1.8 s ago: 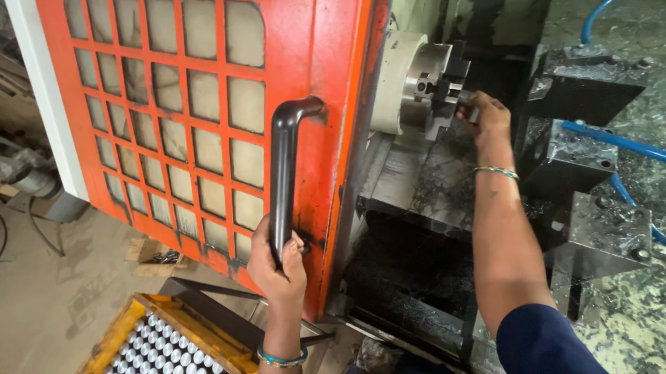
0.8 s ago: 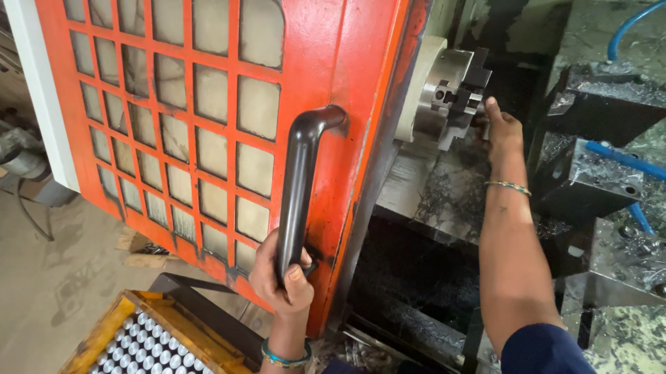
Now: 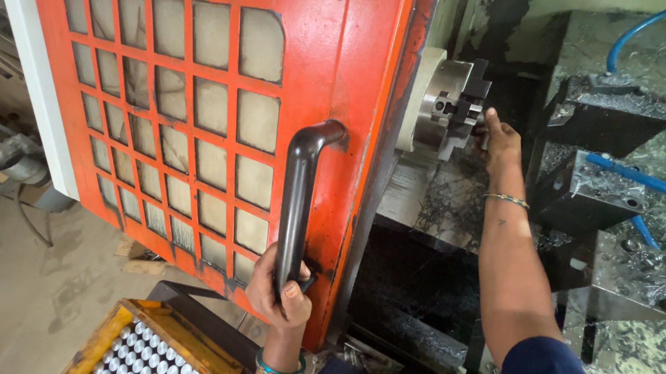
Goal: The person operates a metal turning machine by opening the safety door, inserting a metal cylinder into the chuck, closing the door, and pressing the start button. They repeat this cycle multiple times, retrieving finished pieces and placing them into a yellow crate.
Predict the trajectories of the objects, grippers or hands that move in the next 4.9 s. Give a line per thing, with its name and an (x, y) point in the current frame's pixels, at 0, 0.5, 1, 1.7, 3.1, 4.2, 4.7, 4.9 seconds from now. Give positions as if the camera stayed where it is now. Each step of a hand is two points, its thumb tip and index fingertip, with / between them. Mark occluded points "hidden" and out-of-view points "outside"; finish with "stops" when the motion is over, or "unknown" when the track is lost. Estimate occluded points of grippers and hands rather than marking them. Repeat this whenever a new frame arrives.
orange sliding safety door: (175, 149) (175, 147) (173, 151) (166, 154) (496, 370) outside stops
small steel cylinder: (477, 113) (477, 113) (475, 115) (477, 131) hidden hidden hidden hidden
small steel cylinder: (484, 140) (483, 141) (480, 174) (475, 238) hidden outside outside outside
left hand: (288, 282)/(284, 242) (289, 283)/(285, 241) (287, 284)/(284, 243) (283, 273)/(288, 241) outside outside outside outside
right hand: (490, 106)/(481, 122) (492, 105)/(482, 123) (482, 111)/(479, 114) (459, 245)/(479, 214) unknown

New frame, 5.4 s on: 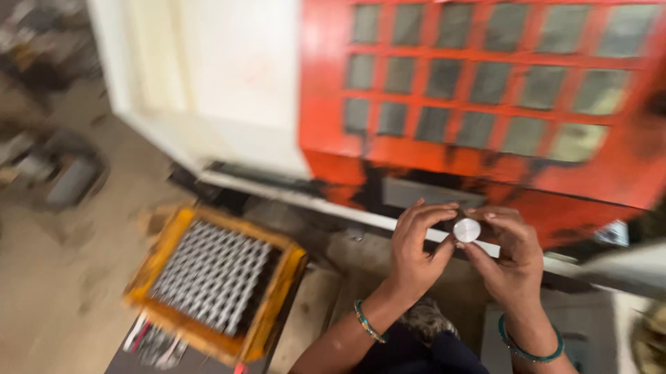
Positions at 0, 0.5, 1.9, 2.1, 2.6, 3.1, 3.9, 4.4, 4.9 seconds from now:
small steel cylinder: (466, 230) (275, 245) (271, 290) (277, 279) hidden hidden hidden hidden hidden
left hand: (455, 235)/(451, 213) (279, 256)/(261, 243) (223, 335)/(218, 321) (224, 331)/(218, 319) (223, 334)/(212, 315) (220, 334)/(206, 317) (212, 338)/(199, 322) (211, 337)/(198, 323) (214, 336)/(206, 319)
right hand: (462, 243)/(489, 216) (279, 259)/(263, 235) (270, 305)/(275, 285) (277, 292)/(285, 275) (280, 285)/(286, 267) (261, 323)/(269, 305) (250, 328)/(253, 319) (252, 327)/(258, 325) (255, 316)/(249, 313)

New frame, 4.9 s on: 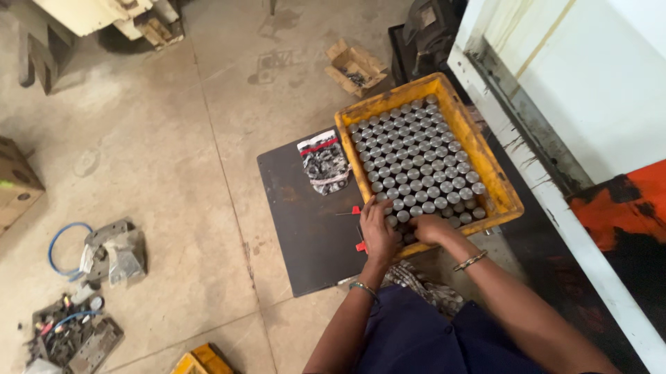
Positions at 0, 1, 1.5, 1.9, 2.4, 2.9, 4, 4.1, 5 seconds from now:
left hand: (382, 219)/(389, 202) (587, 234)/(619, 225) unknown
right hand: (413, 232)/(405, 223) (511, 215)/(519, 190) outside outside outside outside outside outside outside

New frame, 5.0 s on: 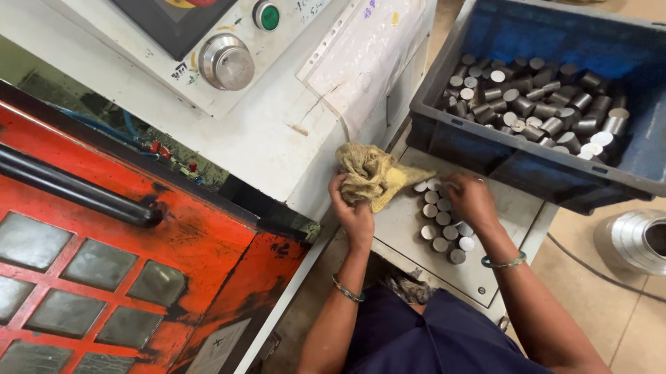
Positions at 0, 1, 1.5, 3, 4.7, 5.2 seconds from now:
small steel cylinder: (445, 188) (415, 173) (402, 192) (189, 318) (189, 266) (203, 234)
dirty yellow rag: (369, 175) (389, 199) stops
left hand: (365, 187)/(347, 174) (405, 188)/(396, 164) (399, 206)/(388, 183) (166, 348)/(140, 343) unknown
right hand: (448, 190)/(443, 176) (417, 185)/(414, 164) (411, 204)/(403, 176) (217, 307)/(210, 283) (201, 272)/(188, 246) (211, 244)/(199, 222)

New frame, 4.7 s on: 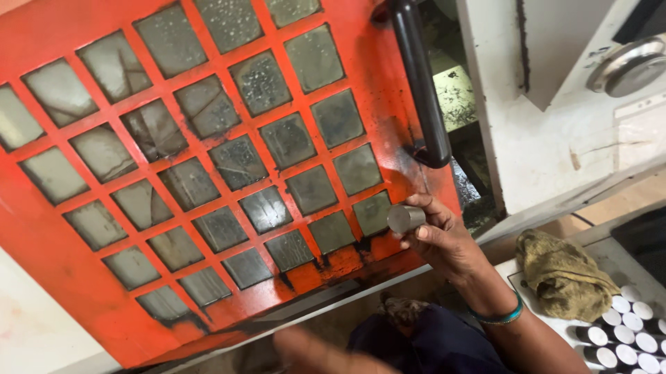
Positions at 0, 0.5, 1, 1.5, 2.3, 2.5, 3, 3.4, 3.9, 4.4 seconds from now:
small steel cylinder: (406, 218) (419, 198) (416, 198) (421, 199) stops
right hand: (420, 230)/(410, 201) (422, 211)/(422, 186) (417, 208)/(415, 184) (425, 209)/(423, 182) stops

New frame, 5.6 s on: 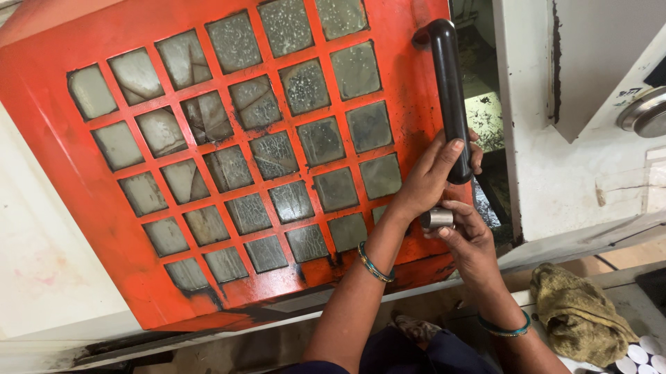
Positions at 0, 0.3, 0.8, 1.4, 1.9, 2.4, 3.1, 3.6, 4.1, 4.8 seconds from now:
orange sliding safety door: (274, 156) (274, 156) (274, 156) (274, 156) (275, 157) (266, 157) (169, 177) (157, 192) (153, 235) (126, 260)
small steel cylinder: hidden hidden hidden hidden hidden hidden (401, 63) (401, 63) (401, 63) (421, 57)
small steel cylinder: (439, 218) (440, 218) (439, 217) (437, 216) (438, 218) (433, 234) (410, 229) (409, 163) (382, 105) (390, 100)
left hand: (458, 141)/(478, 141) (459, 141)/(479, 141) (458, 140)/(479, 140) (457, 140)/(478, 140) (459, 142)/(477, 141) (443, 147)/(457, 143) (319, 164)/(326, 167) (318, 179)/(307, 178) (326, 227)/(301, 222) (310, 255)/(283, 255)
right hand: (442, 228)/(443, 204) (442, 229)/(444, 204) (442, 228)/(444, 203) (441, 228)/(442, 202) (440, 229)/(441, 203) (437, 245)/(436, 222) (414, 238)/(410, 223) (409, 168)/(409, 157) (381, 83)/(376, 89) (387, 83)/(373, 87)

